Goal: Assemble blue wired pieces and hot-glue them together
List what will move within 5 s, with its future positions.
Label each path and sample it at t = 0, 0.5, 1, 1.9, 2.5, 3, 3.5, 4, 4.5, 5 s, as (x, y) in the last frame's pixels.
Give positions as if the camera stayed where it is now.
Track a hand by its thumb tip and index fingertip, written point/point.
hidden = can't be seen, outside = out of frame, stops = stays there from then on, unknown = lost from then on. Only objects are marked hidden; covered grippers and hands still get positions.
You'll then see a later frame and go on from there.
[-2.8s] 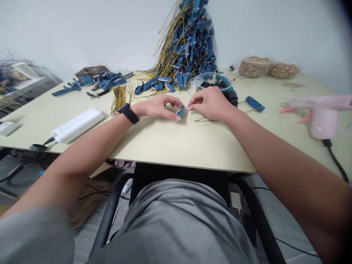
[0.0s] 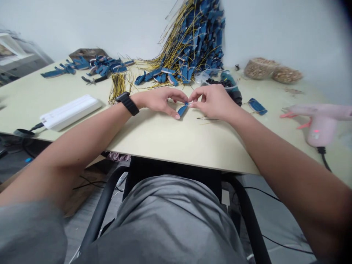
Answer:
yellow and black wire pair: hidden hidden (176, 103) (162, 100) (160, 99) (161, 99) (161, 99) hidden hidden hidden
yellow and black wire pair: hidden hidden hidden hidden hidden (114, 39) (135, 70) (156, 102) (153, 105) hidden
left hand: (181, 122)/(190, 106) (180, 124)/(186, 107) (183, 123)/(191, 104) (131, 103)/(127, 104) (138, 81)/(128, 76) outside (143, 17)/outside (179, 113)/(185, 107) (186, 119)/(191, 99) (185, 124)/(195, 105)
right hand: (189, 105)/(187, 104) (190, 106)/(187, 107) (191, 105)/(190, 105) (188, 101)/(192, 105) (192, 101)/(192, 105) (190, 101)/(193, 105) (190, 98)/(192, 101) (179, 108)/(183, 109) (185, 108)/(187, 111) (180, 112)/(186, 112)

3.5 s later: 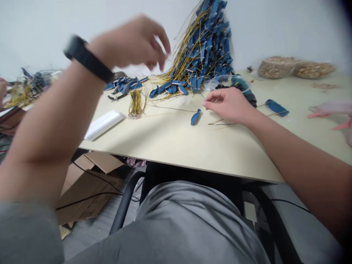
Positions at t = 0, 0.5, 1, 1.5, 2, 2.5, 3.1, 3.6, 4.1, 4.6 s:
yellow and black wire pair: (150, 87) (169, 111) (166, 114) hidden hidden hidden hidden hidden hidden hidden
left hand: (157, 45)/(169, 0) (191, 120)/(196, 114) (197, 126)/(202, 106) (197, 131)/(206, 111) (196, 125)/(192, 118) (197, 118)/(195, 118) stops
right hand: (200, 106)/(203, 107) (191, 116)/(194, 116) (196, 115)/(198, 117) (192, 119)/(198, 118) (198, 121)/(202, 119) (198, 119)/(198, 120) (201, 118)/(198, 120) (196, 119)/(198, 120) stops

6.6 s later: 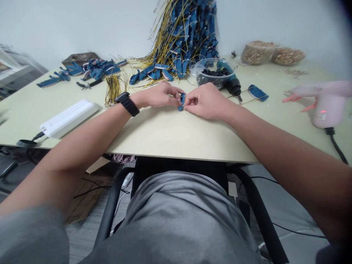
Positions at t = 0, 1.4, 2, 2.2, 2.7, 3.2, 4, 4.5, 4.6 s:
small blue plastic piece: (181, 103) (183, 107) (182, 105) (182, 103) (182, 105) (185, 107) (201, 98) (205, 97) (205, 96)
left hand: (180, 106)/(177, 107) (185, 119)/(182, 104) (180, 117)/(180, 102) (181, 112)/(177, 97) (181, 118)/(178, 100) (186, 119)/(185, 98) (162, 102)/(165, 102) (140, 98)/(144, 100) (135, 97)/(140, 99)
right hand: (186, 109)/(185, 113) (183, 105)/(184, 103) (183, 92)/(189, 95) (187, 91)/(190, 93) (190, 93)/(193, 97) (183, 106)/(188, 108) (204, 96)/(206, 99) (200, 97)/(210, 99) (200, 97)/(210, 98)

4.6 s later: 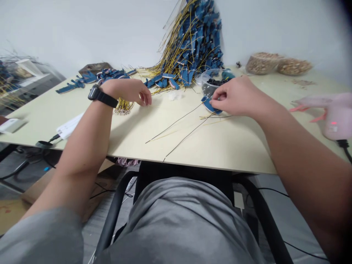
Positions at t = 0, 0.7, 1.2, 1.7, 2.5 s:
small blue plastic piece: (210, 105) (211, 106) (211, 108) (211, 109) (184, 108)
yellow and black wire pair: (175, 123) (176, 124) (176, 124) (176, 125) (166, 138)
yellow and black wire pair: (188, 135) (188, 136) (188, 137) (188, 137) (181, 153)
left hand: (143, 104)/(147, 106) (144, 106)/(142, 104) (152, 106)/(141, 100) (144, 107)/(143, 106) (183, 108)/(189, 113)
right hand: (205, 105)/(215, 107) (203, 106)/(212, 108) (203, 108)/(216, 108) (206, 108)/(215, 110) (183, 108)/(187, 112)

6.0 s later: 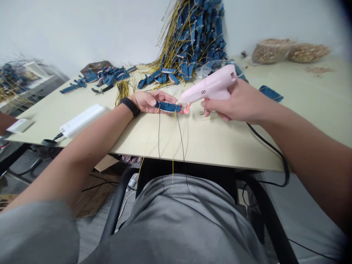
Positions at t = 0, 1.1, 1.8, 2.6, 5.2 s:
left hand: (154, 105)/(176, 106) (156, 105)/(175, 106) (154, 109)/(178, 106) (155, 109)/(176, 102) (157, 112)/(178, 108)

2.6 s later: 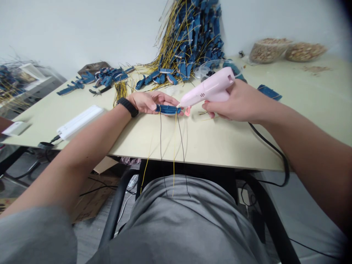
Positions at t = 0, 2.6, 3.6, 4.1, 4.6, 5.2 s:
pink hot glue gun: (212, 89) (214, 84) (202, 76) (193, 81) stops
left hand: (153, 109)/(175, 103) (155, 112)/(177, 108) (159, 114)/(175, 110) (155, 116)/(175, 109) (155, 115)/(178, 109) (156, 116)/(179, 109)
right hand: (203, 112)/(208, 109) (200, 108)/(206, 108) (183, 106)/(202, 104) (177, 110)/(188, 107) (179, 112)/(190, 110) (180, 111)/(192, 109)

